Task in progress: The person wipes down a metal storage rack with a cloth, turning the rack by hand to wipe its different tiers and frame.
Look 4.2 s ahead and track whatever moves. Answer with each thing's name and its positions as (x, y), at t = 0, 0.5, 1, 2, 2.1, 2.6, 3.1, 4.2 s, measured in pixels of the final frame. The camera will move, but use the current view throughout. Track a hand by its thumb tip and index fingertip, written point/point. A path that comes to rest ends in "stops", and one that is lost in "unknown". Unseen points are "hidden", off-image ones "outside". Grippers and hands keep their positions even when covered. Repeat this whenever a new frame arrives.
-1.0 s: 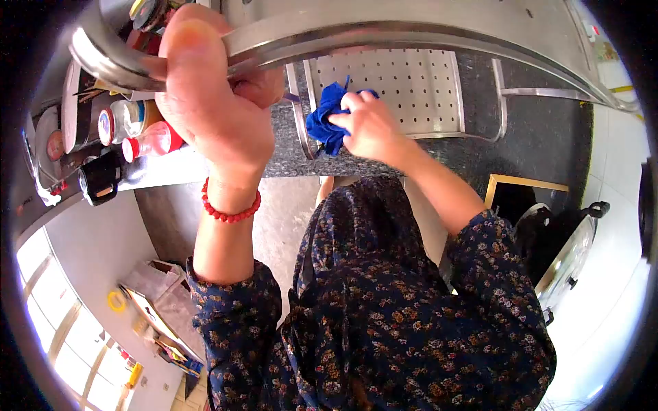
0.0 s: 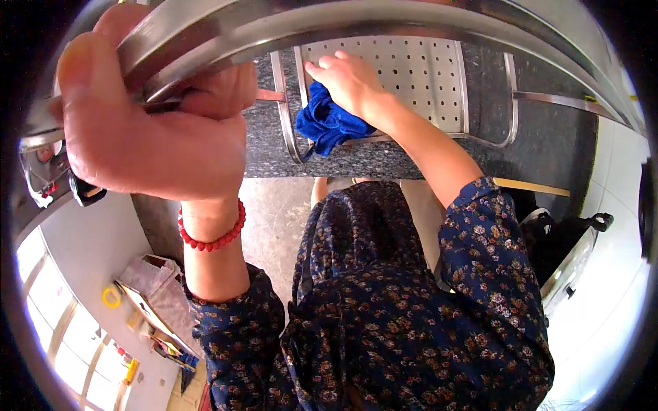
blue cloth: (329, 121) (322, 106) (325, 79) (335, 121) (342, 125) (368, 100) (444, 99) (450, 195)
metal storage rack: (382, 57) (363, 57) (384, 67) (425, 81) (430, 71) (432, 101) (444, 114) (534, 71)
left hand: (59, 87)/(186, 38) (55, 88)/(170, 68) (70, 85)/(169, 67) (122, 31)/(188, 66) (130, 26)/(185, 68) (143, 8)/(194, 77) outside/(214, 66) (174, 9)/(211, 59)
right hand: (314, 75)/(318, 69) (317, 119)/(314, 91) (315, 70)/(304, 59) (320, 140)/(321, 118) (334, 144)/(332, 124) (345, 101)/(350, 92) (431, 104)/(439, 95) (458, 192)/(468, 182)

